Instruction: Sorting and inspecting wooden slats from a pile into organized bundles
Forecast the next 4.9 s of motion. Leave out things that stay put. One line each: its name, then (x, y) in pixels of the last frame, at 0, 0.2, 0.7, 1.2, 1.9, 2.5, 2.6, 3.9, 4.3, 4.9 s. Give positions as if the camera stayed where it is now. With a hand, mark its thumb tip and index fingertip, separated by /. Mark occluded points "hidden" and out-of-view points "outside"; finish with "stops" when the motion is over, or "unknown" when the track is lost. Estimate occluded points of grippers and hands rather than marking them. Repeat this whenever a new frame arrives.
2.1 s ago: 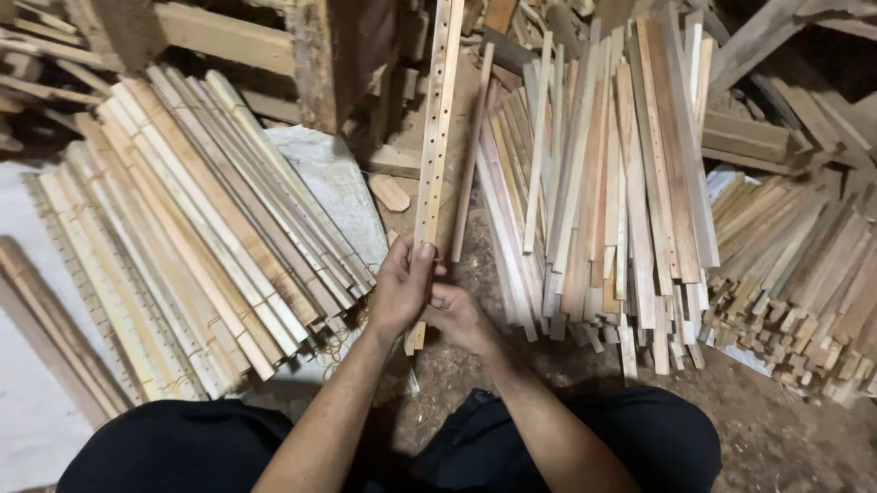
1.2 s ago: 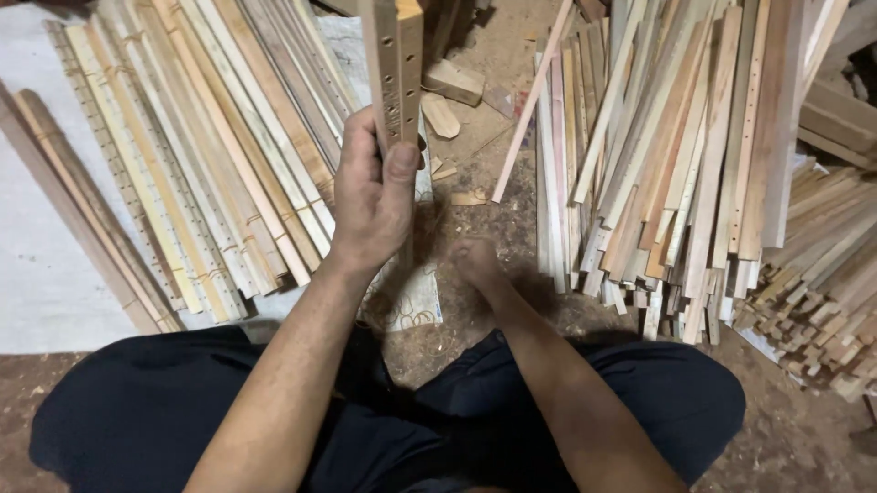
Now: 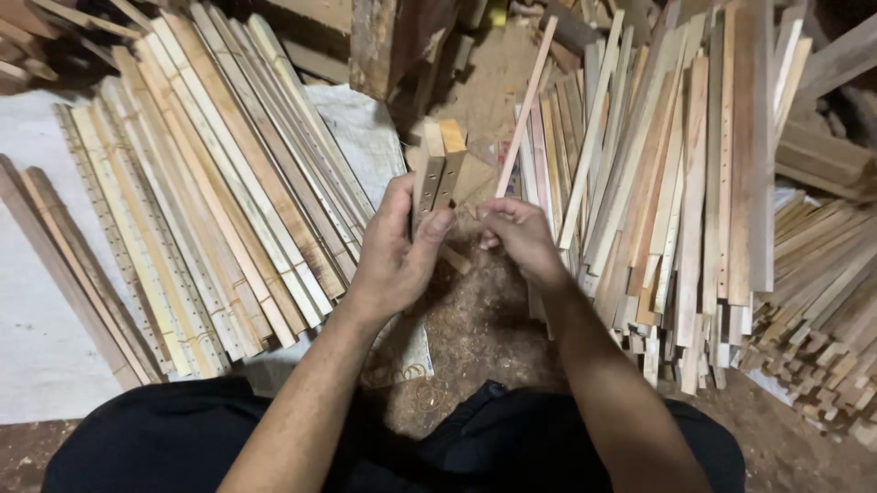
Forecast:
pair of tan and cream drilled slats: (429, 219) (436, 248) (422, 264) (413, 279) (440, 299) (409, 261) (407, 270) (404, 237) (468, 179) (395, 217)
thin rubber band: (469, 211) (473, 217) (473, 241) (478, 226) (470, 250) (453, 271) (469, 274) hidden hidden hidden
left hand: (448, 215)/(446, 187) (469, 240)/(455, 193) (461, 264)/(462, 230) (443, 270)/(458, 233) (468, 309)/(480, 279) (439, 265)/(437, 213) (443, 269)/(445, 226) (225, 249)/(259, 220) (403, 232)/(393, 187) (397, 223)/(390, 195)
right hand: (478, 214)/(478, 209) (485, 204)/(480, 197) (508, 198)/(499, 231) (517, 190)/(520, 226) (479, 190)/(482, 215) (483, 299)/(483, 312) (520, 244)/(517, 264) (486, 234)/(468, 237) (442, 258)/(445, 242) (403, 304)/(397, 284)

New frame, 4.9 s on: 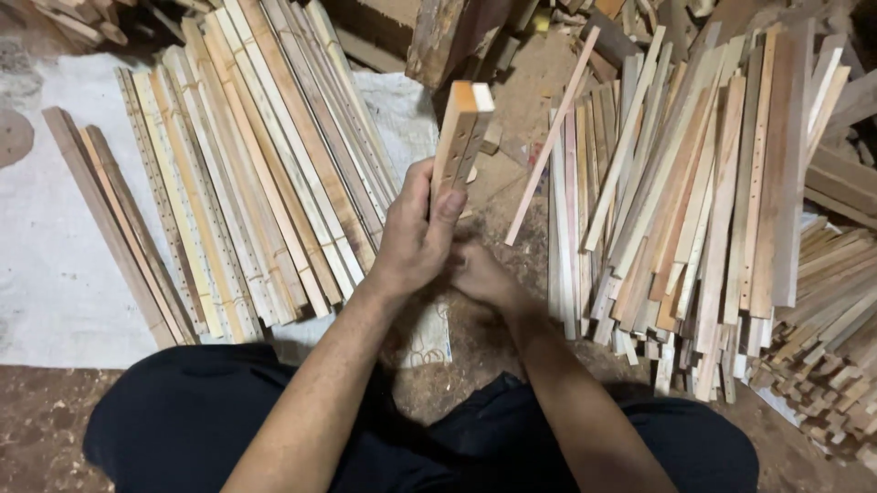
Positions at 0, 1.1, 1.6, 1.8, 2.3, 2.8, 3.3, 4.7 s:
pair of tan and cream drilled slats: (447, 192) (395, 184) (393, 180) (436, 205) (467, 236) (481, 231) (448, 222) (452, 214)
thin rubber band: hidden hidden (456, 252) (469, 239) (516, 220) (549, 195) (520, 240) (465, 206)
left hand: (463, 192)/(458, 166) (421, 183)/(415, 170) (413, 188)/(417, 181) (453, 211)/(453, 194) (506, 251)/(513, 222) (527, 248)/(533, 215) (483, 230)/(482, 194) (481, 217)/(475, 180)
right hand: (439, 279)/(433, 259) (451, 280)/(451, 274) (461, 253)/(463, 249) (480, 242)/(480, 234) (518, 224)/(521, 229) (625, 143)/(580, 132) (573, 231)/(560, 242) (446, 278)/(446, 274)

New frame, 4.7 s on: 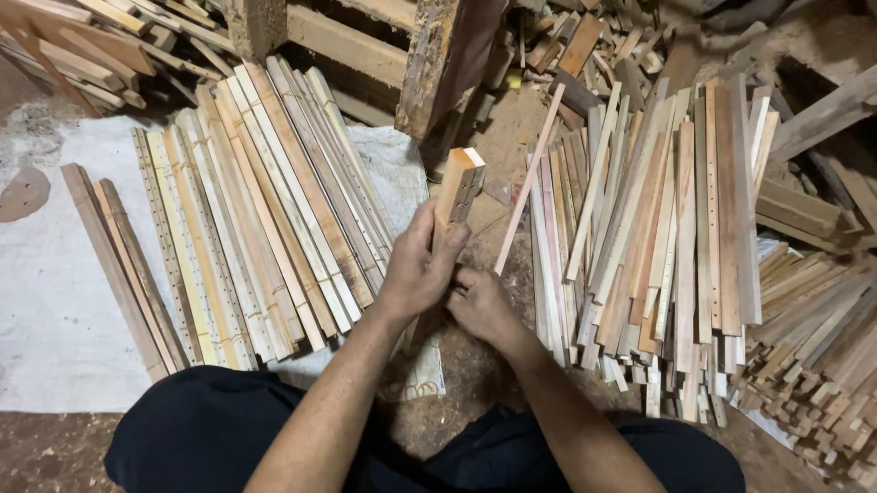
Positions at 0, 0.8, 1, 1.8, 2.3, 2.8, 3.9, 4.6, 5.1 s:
pair of tan and cream drilled slats: (443, 240) (371, 174) (345, 184) (233, 218) (213, 235) stops
peach drilled slat with orange end: (529, 178) (529, 178) (529, 178) (529, 178) (529, 178) (529, 178) (505, 186) (498, 199) (518, 203)
pale pink drilled slat: (551, 240) (551, 240) (551, 240) (551, 240) (551, 240) (551, 240) (551, 240) (551, 240) (554, 211)
grey drilled slat: hidden hidden hidden hidden hidden hidden hidden (556, 229) (534, 238)
left hand: (464, 232)/(459, 201) (385, 216)/(371, 205) (349, 240)/(330, 224) (246, 277)/(232, 264) (275, 260)/(248, 245) (482, 257)/(473, 236) (504, 248)/(501, 249) (496, 263)/(501, 272) (509, 276)/(516, 283)
right hand: (438, 293)/(438, 291) (392, 314)/(402, 305) (360, 299)/(363, 272) (263, 325)/(266, 327) (305, 312)/(297, 294) (502, 273)/(501, 262) (513, 270)/(511, 265) (552, 282)/(557, 288) (551, 292)/(559, 296)

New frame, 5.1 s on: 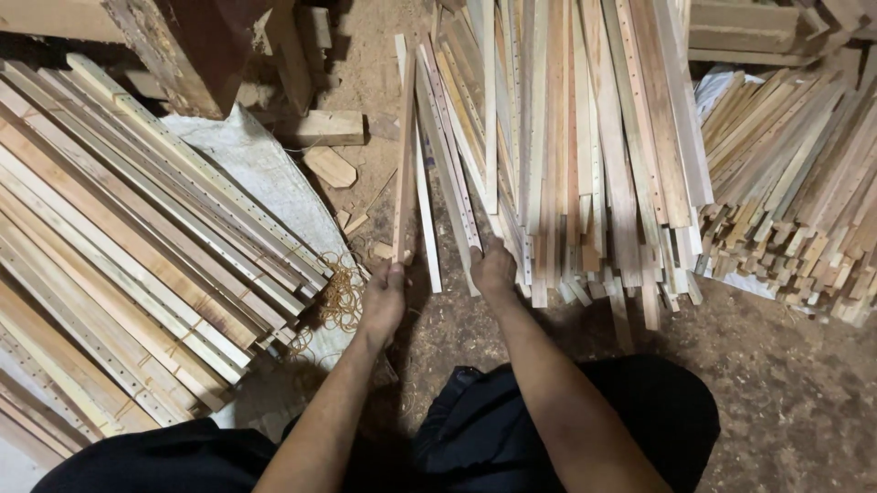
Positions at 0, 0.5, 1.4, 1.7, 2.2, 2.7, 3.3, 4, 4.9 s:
peach drilled slat with orange end: (404, 157) (407, 174) (366, 174) (294, 189) (241, 240) (279, 285) (264, 286) (296, 273) (319, 262)
pale pink drilled slat: (449, 151) (444, 148) (356, 193) (263, 220) (167, 289) (202, 322) (193, 343) (228, 341) (260, 323)
thin rubber band: hidden hidden hidden hidden hidden hidden (174, 311) (41, 428) (9, 490)
left hand: (399, 270)/(412, 271) (394, 275)/(407, 281) (331, 292)/(333, 272) (193, 335)/(215, 307) (29, 405)/(26, 350) (85, 388)/(88, 344) (22, 441)/outside (100, 442)/(118, 391) (200, 414)/(190, 366)
right hand: (473, 250)/(485, 249) (457, 253)/(467, 259) (322, 409)/(330, 372) (276, 413)/(288, 398) (305, 353)/(306, 340) (294, 287)/(296, 284) (179, 304)/(193, 300) outside outside/(9, 444)

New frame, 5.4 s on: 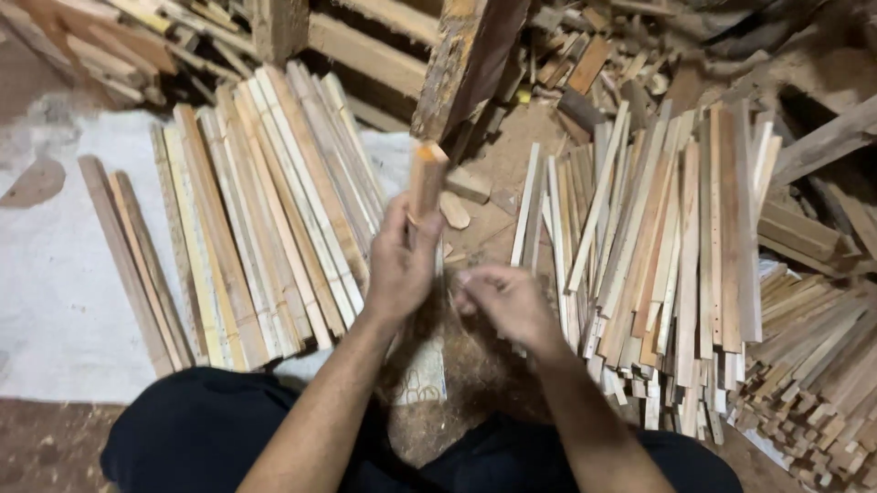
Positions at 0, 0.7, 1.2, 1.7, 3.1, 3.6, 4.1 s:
peach drilled slat with orange end: (421, 226) (538, 211) (470, 224) (467, 211) (449, 212) (445, 259) (458, 262)
pale pink drilled slat: (432, 226) (536, 201) (458, 224) (455, 210) (438, 212) (433, 256) (447, 259)
thin rubber band: hidden hidden hidden hidden (462, 267) (475, 264) (486, 248)
left hand: (435, 215)/(433, 206) (463, 235)/(462, 246) (476, 213)/(482, 184) (467, 213)/(473, 195) (457, 222)/(453, 208) (470, 263)/(469, 231) (482, 275)/(479, 244)
right hand: (462, 274)/(455, 277) (515, 225)/(520, 225) (433, 293)/(431, 289) (441, 287)/(439, 285) (469, 260)/(466, 262) (489, 243)/(483, 251) (527, 212)/(510, 212)

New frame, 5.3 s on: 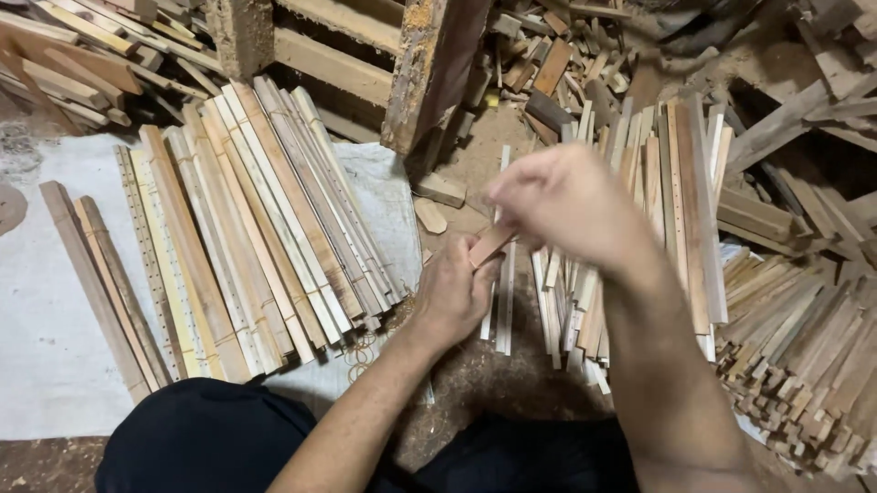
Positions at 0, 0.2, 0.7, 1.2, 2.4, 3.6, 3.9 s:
peach drilled slat with orange end: (486, 252) (451, 235) (429, 242) (411, 256) (237, 233) (215, 223) (215, 223)
pale pink drilled slat: (480, 246) (443, 232) (420, 240) (406, 257) (244, 234) (220, 224) (220, 224)
thin rubber band: (488, 238) (447, 243) (430, 233) (412, 211) hidden hidden hidden
left hand: (499, 266)/(482, 251) (471, 242)/(459, 215) (447, 236)/(443, 227) (429, 215)/(427, 220) (267, 285)/(252, 280) (428, 261)/(425, 251) (471, 259)/(468, 255)
right hand: (496, 199)/(486, 210) (449, 279)/(449, 283) (419, 303)/(414, 298) (409, 314)/(403, 303) (280, 325)/(265, 319) (452, 272)/(451, 258) (518, 296)/(517, 291)

